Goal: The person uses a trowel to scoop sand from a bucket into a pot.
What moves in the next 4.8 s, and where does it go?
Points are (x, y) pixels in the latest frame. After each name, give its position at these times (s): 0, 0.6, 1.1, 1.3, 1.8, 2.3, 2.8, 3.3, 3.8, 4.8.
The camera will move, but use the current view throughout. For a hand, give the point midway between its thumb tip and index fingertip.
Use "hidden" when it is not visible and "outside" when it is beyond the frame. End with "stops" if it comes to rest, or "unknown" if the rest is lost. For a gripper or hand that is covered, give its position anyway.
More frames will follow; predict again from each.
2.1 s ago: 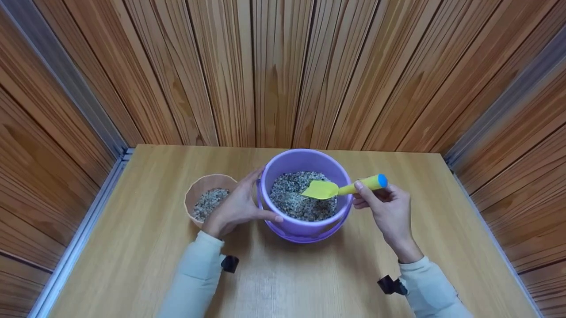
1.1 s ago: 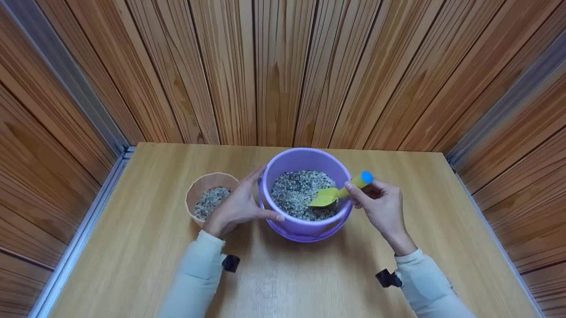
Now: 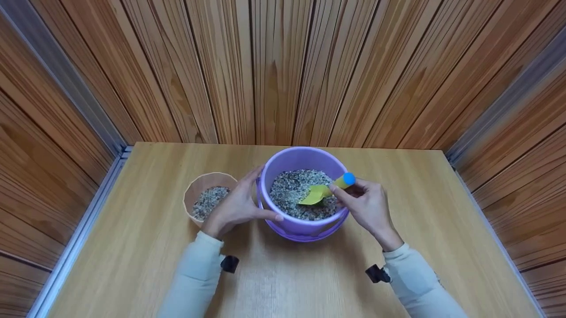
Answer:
yellow plastic trowel with blue end cap: (328, 191) (323, 189) (317, 188) (317, 189) (317, 189) (317, 189) (315, 186) (313, 184) (314, 183) (328, 185)
right hand: (336, 189) (331, 188) (327, 188) (328, 187) (328, 188) (328, 189) (328, 189) (329, 188) (331, 187) (350, 190)

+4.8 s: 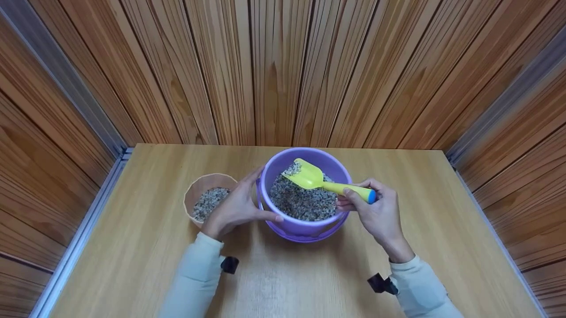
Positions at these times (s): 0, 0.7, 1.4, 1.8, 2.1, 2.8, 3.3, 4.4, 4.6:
yellow plastic trowel with blue end cap: (327, 185) (333, 187) (332, 187) (329, 189) (327, 189) (309, 190) (275, 191) (249, 190) (247, 191)
left hand: (278, 190) (275, 191) (233, 189) (213, 195) (208, 200) unknown
right hand: (350, 191) (358, 193) (357, 193) (354, 194) (353, 194) (335, 194) (301, 194) (265, 191) (263, 190)

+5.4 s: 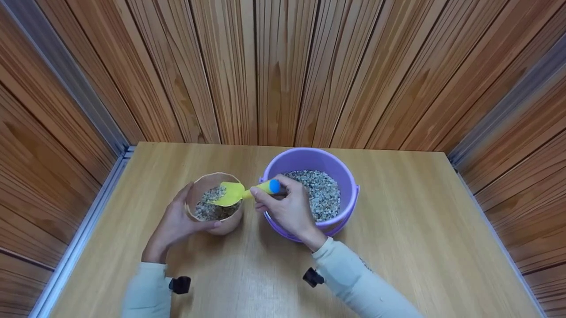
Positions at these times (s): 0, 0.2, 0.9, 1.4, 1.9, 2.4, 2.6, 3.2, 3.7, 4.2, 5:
yellow plastic trowel with blue end cap: (246, 193) (245, 193) (243, 195) (244, 196) (244, 196) (244, 196) (246, 193) (270, 186) (310, 179) (352, 179) (411, 185)
right hand: (260, 191) (258, 191) (255, 192) (253, 194) (257, 193) (264, 196) (268, 194) (297, 187) (340, 182) (383, 186) (439, 197)

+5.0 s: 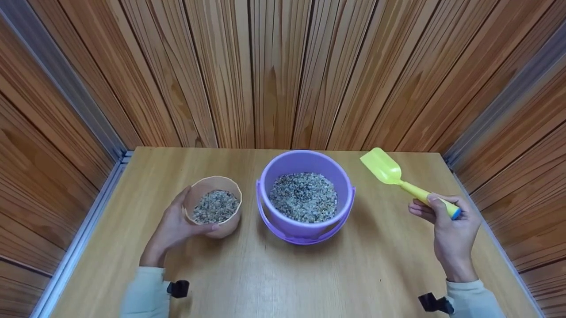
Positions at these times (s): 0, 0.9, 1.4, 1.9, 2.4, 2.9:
yellow plastic trowel with blue end cap: (406, 185) (389, 214) (388, 217) stops
right hand: (433, 197) (409, 219) (406, 222) (403, 222) (401, 222) (398, 228)

